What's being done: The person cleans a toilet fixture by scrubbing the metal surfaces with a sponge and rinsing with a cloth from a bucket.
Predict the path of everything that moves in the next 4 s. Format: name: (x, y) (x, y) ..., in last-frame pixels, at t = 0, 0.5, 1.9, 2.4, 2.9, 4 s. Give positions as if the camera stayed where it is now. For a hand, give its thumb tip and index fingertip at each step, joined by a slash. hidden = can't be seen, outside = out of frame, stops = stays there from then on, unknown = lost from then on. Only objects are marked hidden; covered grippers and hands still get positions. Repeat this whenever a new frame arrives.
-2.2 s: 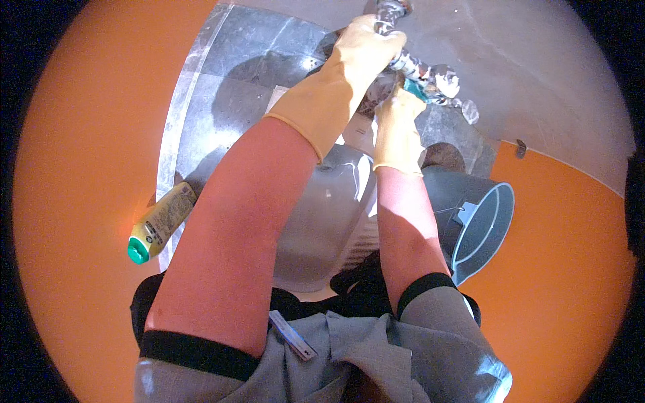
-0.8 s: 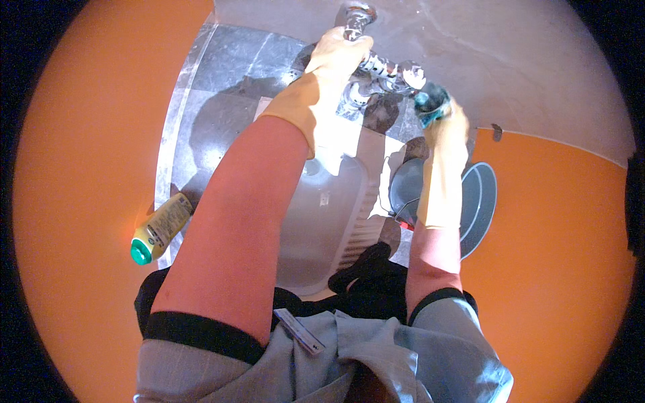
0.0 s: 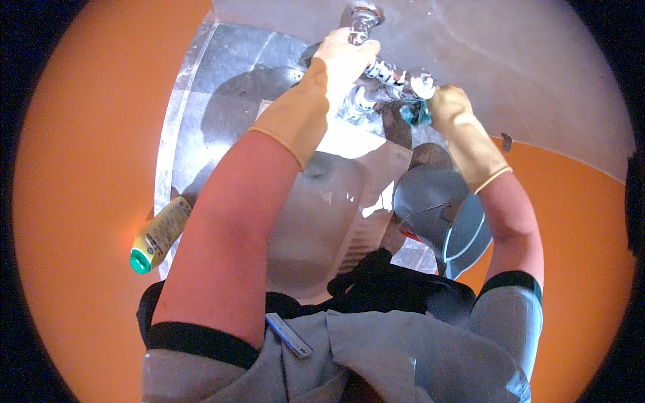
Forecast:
teal scouring sponge: (416, 112) (415, 107) (391, 111) (394, 108) (424, 99) hidden
left hand: (379, 47)/(369, 50) (375, 46)/(365, 49) (372, 44)/(360, 43) (372, 44)/(362, 46) (375, 46)/(354, 40) (372, 45)/(361, 47)
right hand: (427, 103)/(429, 99) (431, 121)/(433, 111) (391, 128)/(387, 132) (396, 116)/(397, 118) (430, 100)/(437, 98) (432, 92)/(434, 86)

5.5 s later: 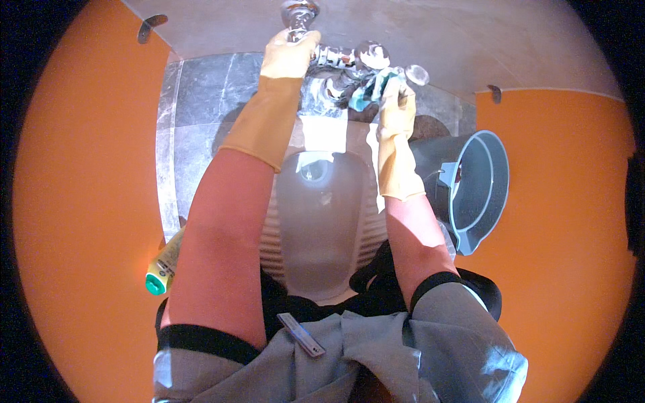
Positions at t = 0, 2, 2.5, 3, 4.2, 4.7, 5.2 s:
teal scouring sponge: (373, 89) (375, 100) (377, 81) hidden (374, 82) (404, 86) (366, 76)
left hand: (315, 36)/(310, 45) (316, 36)/(304, 41) (317, 35)/(309, 42) (311, 28)/(309, 38) (308, 27)/(296, 35) (306, 28)/(301, 38) (311, 27)/(302, 36)
right hand: (393, 81)/(391, 81) (409, 82)/(393, 72) (410, 93)/(399, 78) (349, 44)/(354, 47) (371, 32)/(361, 42) (410, 36)/(425, 43) (392, 48)/(374, 33)

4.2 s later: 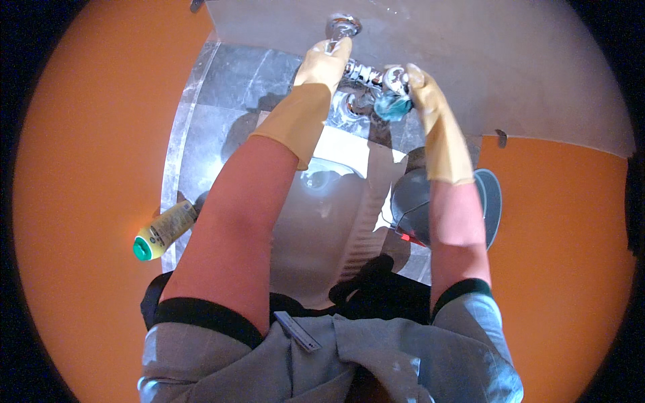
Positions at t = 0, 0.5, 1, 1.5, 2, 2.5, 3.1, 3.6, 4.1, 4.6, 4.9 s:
teal scouring sponge: (393, 106) (419, 117) (383, 100) (393, 113) (384, 113) (382, 78) (355, 75) (348, 74) (342, 77) (341, 81) (340, 83)
left hand: (347, 41)/(333, 45) (346, 42)/(337, 50) (349, 42)/(338, 48) (351, 43)/(338, 48) (348, 42)/(338, 48) (351, 43)/(341, 48) (353, 41)/(344, 49) (353, 43)/(344, 50) (350, 48)/(346, 48) (310, 46)/(332, 52) (309, 58)/(331, 59)
right hand: (402, 60)/(390, 66) (436, 71)/(447, 79) (417, 78)/(404, 61) (411, 86)/(416, 87) (385, 74)/(390, 73) (405, 44)/(414, 44) (379, 88)/(387, 69) (376, 87)/(372, 70) (370, 88)/(375, 75) (374, 72)/(374, 70) (370, 84)/(369, 74)

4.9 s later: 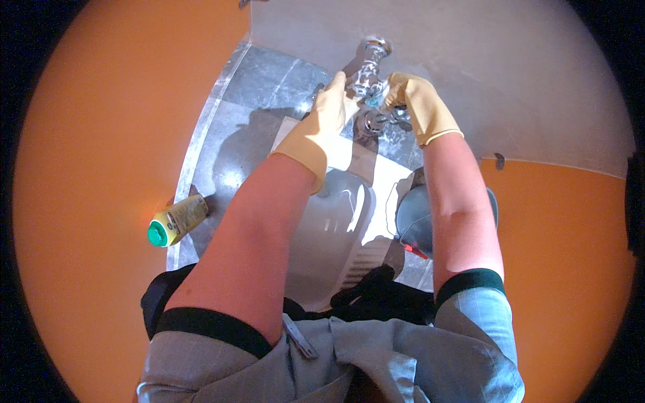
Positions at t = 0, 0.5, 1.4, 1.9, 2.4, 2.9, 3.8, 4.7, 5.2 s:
teal scouring sponge: (375, 99) (380, 89) (385, 38) (433, 52) (525, 234) (532, 250) (532, 250) (532, 250) hidden
dark maroon cloth: hidden hidden hidden hidden (455, 219) (455, 219) (420, 212) (524, 134) (439, 95)
left hand: (336, 72)/(355, 76) (331, 74)/(349, 81) (372, 71)/(359, 76) (367, 68)/(355, 78) (397, 71)/(373, 38) (464, 203)/(475, 181) (461, 207)/(458, 191) (478, 84)/(474, 113) (461, 58)/(439, 56)
right hand: (389, 103)/(388, 94) (379, 100)/(393, 74) (362, 42)/(360, 50) (407, 62)/(410, 67) (488, 217)/(486, 199) (429, 207)/(435, 207) (421, 230)/(422, 220) (607, 133)/(595, 112) (460, 62)/(451, 78)

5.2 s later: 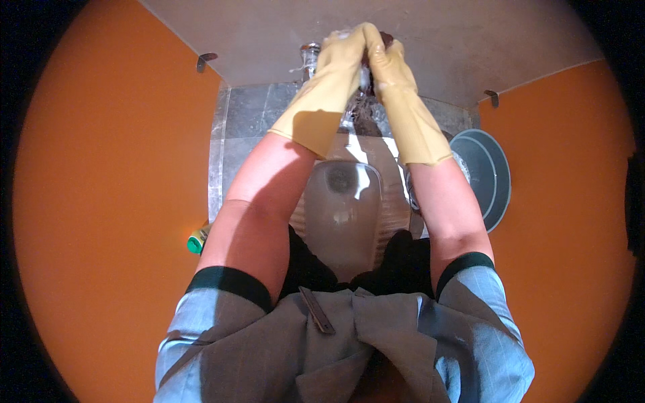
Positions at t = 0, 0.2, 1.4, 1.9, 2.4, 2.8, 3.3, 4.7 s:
dark maroon cloth: (373, 65) (352, 67) (330, 110) (369, 107) (380, 129) (374, 131) (363, 110) (370, 118)
left hand: (366, 25)/(357, 32) (356, 25)/(351, 38) (329, 100)/(326, 98) (342, 69)/(338, 68) (343, 86)/(338, 87) (348, 81)/(345, 81) (352, 87)/(347, 85) (340, 80)/(334, 83)
right hand: (365, 29)/(388, 42) (356, 23)/(363, 33) (324, 124)/(335, 114) (374, 95)/(370, 104) (374, 116)/(385, 116) (374, 125)/(384, 119) (347, 109)/(370, 103) (367, 122)/(381, 110)

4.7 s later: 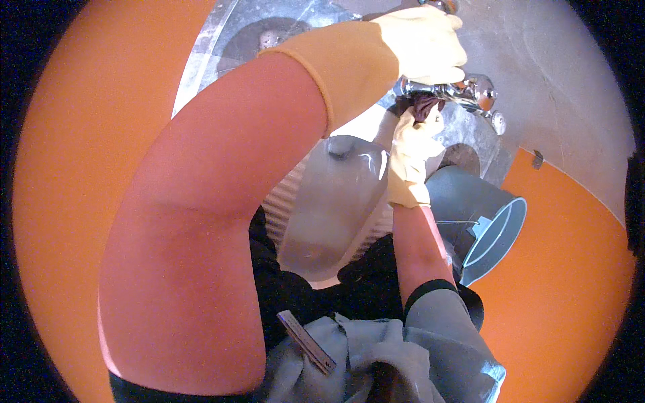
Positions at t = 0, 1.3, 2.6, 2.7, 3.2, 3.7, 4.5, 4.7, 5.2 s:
dark maroon cloth: (423, 106) hidden (427, 110) (425, 109) (417, 106) (426, 101) (419, 102) (417, 102) (493, 121)
left hand: (457, 71)/(437, 61) (457, 77)/(439, 60) (458, 75)/(438, 57) (459, 75)/(439, 58) (457, 77)/(438, 61) (458, 75)/(438, 59) (458, 75)/(440, 57) (460, 75)/(446, 58) (454, 30)/(456, 21)
right hand: (415, 106)/(438, 103) (377, 59)/(384, 50) (424, 106)/(421, 110) (427, 105)/(423, 109) (409, 85)/(410, 95) (436, 100)/(433, 85) (420, 87)/(422, 74) (402, 97)/(424, 87) (502, 132)/(509, 117)

